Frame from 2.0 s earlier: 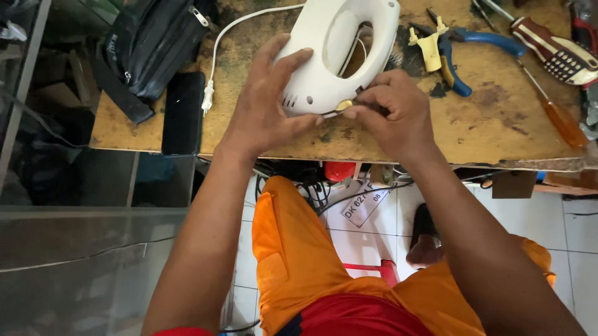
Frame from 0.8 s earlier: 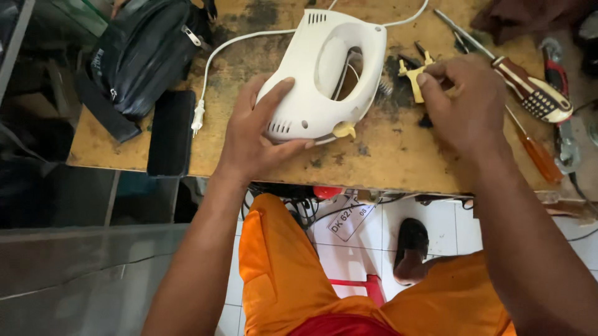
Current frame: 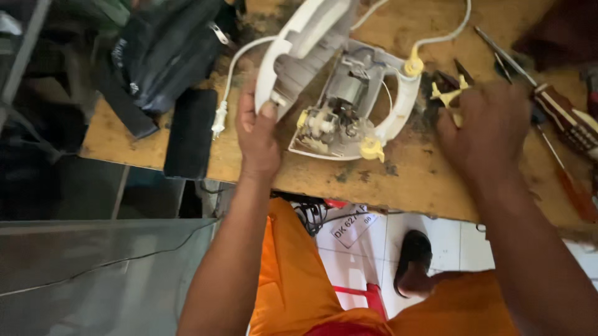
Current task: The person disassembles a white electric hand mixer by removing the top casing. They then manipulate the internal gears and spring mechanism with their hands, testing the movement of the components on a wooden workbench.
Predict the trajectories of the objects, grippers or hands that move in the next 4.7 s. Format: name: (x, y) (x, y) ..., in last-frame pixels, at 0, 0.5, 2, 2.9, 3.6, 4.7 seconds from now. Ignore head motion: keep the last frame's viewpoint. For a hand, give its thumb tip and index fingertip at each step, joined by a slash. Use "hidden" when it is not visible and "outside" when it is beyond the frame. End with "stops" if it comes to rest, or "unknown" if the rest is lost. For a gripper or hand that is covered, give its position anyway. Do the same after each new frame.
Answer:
white mixer top casing: (301, 49) (303, 42) (305, 38) (312, 42) (300, 48) outside
white hand mixer body with motor: (353, 105) (353, 105) (353, 105) (353, 105) (353, 105) (341, 113)
yellow plastic ejector lever: (450, 96) (448, 90) (410, 73) (428, 88) hidden (480, 125)
left hand: (271, 104)/(258, 76) (267, 104)/(258, 70) (266, 104)/(263, 71) (288, 100)/(270, 68) (274, 88)/(284, 103) (288, 101)/(268, 71)
right hand: (444, 112)/(467, 108) (442, 113)/(444, 115) (418, 80)/(423, 58) (419, 113)/(419, 104) (395, 120)/(403, 110) (469, 136)/(470, 132)

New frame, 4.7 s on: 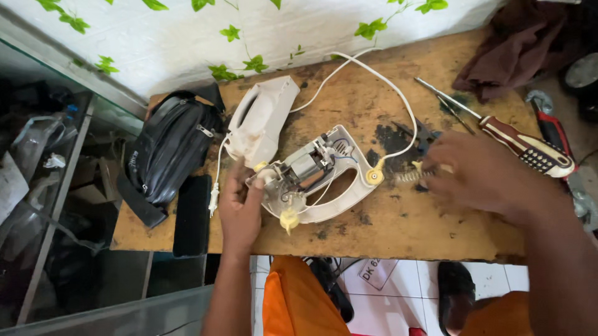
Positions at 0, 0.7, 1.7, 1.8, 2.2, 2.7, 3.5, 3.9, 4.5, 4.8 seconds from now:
white hand mixer body with motor: (313, 175) (336, 172) (361, 172) stops
yellow plastic ejector lever: (432, 169) (411, 132) (411, 131) (410, 130) (409, 107) (409, 100) (398, 110) (391, 113) stops
metal coil spring: (407, 176) hidden (378, 136) (376, 136) (370, 118) (369, 119) (368, 125) (361, 120) (362, 127) (364, 126)
left hand: (259, 180)/(242, 157) (281, 160)/(279, 137) (375, 149)/(376, 126) (375, 147)/(376, 130) (370, 129)/(364, 121) (372, 124)/(368, 123) (375, 128)/(376, 112) (367, 126)/(363, 103) (374, 134)/(368, 113) (375, 130)/(370, 115)
right hand: (426, 180)/(429, 175) (394, 147)/(398, 139) (390, 143)/(388, 133) (389, 142)/(388, 131) (413, 108)/(413, 89) (422, 97)/(418, 77) (415, 108)/(411, 90) (406, 114)/(403, 95) stops

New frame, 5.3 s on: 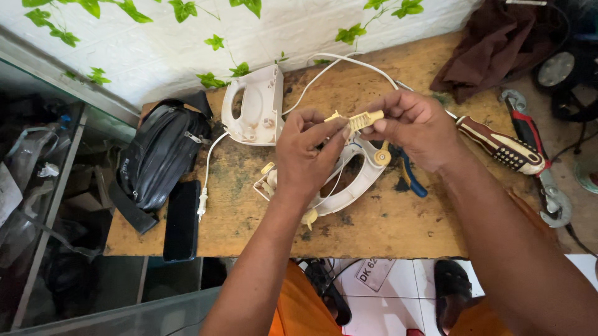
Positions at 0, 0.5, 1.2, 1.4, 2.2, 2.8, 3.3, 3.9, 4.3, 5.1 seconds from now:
metal coil spring: (358, 123) (354, 130) (355, 129) (357, 131) (332, 110) (295, 90) (302, 116) (352, 122) (349, 122) (349, 130)
left hand: (346, 130)/(343, 120) (345, 138)/(330, 117) (354, 140)/(343, 115) (350, 146)/(344, 103) (322, 122)/(327, 103) (294, 109)/(294, 83) (313, 122)/(304, 116) (342, 125)/(334, 116) (352, 123)/(331, 117) (335, 133)/(331, 118)
right hand: (374, 126)/(369, 108) (372, 130)/(366, 113) (361, 134)/(364, 115) (367, 126)/(374, 113) (378, 117)/(383, 101) (375, 121)/(381, 106) (371, 127)/(373, 116) (371, 124)/(373, 109) (371, 126)/(373, 112) (359, 132)/(373, 126)

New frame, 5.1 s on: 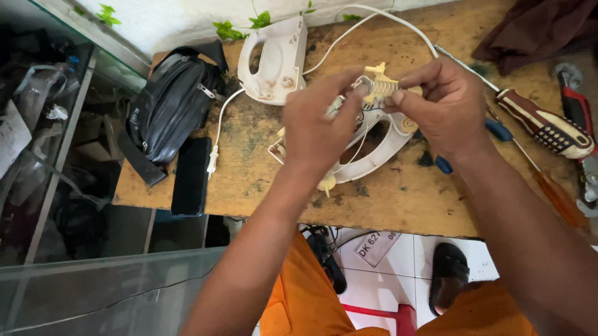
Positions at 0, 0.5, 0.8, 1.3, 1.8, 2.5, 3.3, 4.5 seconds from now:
white hand mixer body with motor: (357, 140) (341, 134) (334, 136) (344, 138) (346, 141) (338, 144) (334, 142) (336, 140)
yellow plastic ejector lever: (384, 87) (388, 84) (389, 94) (399, 101) (391, 160) (345, 168) (340, 169) (350, 172)
metal coil spring: (381, 89) (387, 85) (388, 96) (398, 102) (389, 164) (341, 174) (337, 175) (343, 177)
left hand: (368, 88)/(364, 71) (321, 192)/(334, 178) (320, 177)/(334, 166) (335, 169)/(339, 150) (348, 141)/(344, 123) (353, 135)/(348, 122) (357, 133)/(348, 124) (351, 184)/(345, 151)
right hand: (391, 93)/(407, 87) (399, 88)/(408, 82) (400, 101)/(411, 95) (408, 107)/(418, 98) (395, 172)/(410, 165) (355, 181)/(357, 180) (347, 181)/(349, 183) (366, 184)/(359, 170)

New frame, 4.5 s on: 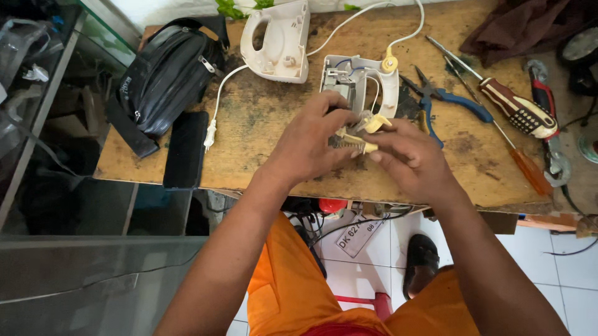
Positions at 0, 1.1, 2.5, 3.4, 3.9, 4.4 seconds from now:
left hand: (357, 153)/(355, 120) (335, 158)/(320, 95) (322, 139)/(321, 78) (342, 143)/(297, 75) (337, 147)/(299, 77) (331, 148)/(322, 98)

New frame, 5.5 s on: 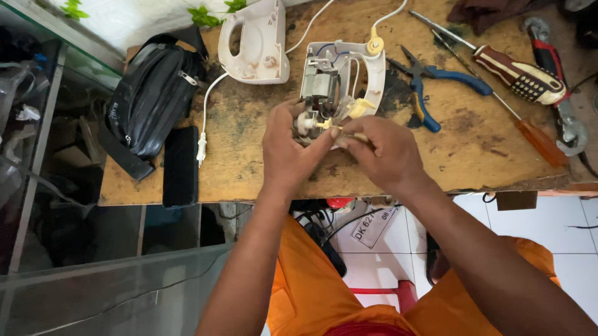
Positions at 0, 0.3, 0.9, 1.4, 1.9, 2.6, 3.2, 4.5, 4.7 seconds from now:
white hand mixer body with motor: (335, 93) (333, 93) (335, 95) (328, 95) (327, 94) (327, 93) (319, 93) (311, 96) (312, 96)
yellow plastic ejector lever: (342, 130) (342, 129) (339, 130) (334, 127) (335, 127) (337, 125) (337, 120) (336, 119) (342, 120)
left hand: (332, 131)/(303, 107) (334, 130)/(304, 107) (324, 128)/(301, 108) (321, 150)/(293, 95) (312, 146)/(289, 90) (310, 155)/(292, 95) (315, 154)/(287, 105) (315, 157)/(290, 116) (316, 156)/(292, 117)
right hand: (342, 136)/(341, 125) (356, 144)/(352, 128) (352, 139)/(356, 125) (349, 139)/(346, 129) (354, 135)/(352, 126) (353, 140)/(342, 136) (348, 149)/(344, 134) (346, 146)/(330, 140) (368, 137)/(361, 131)

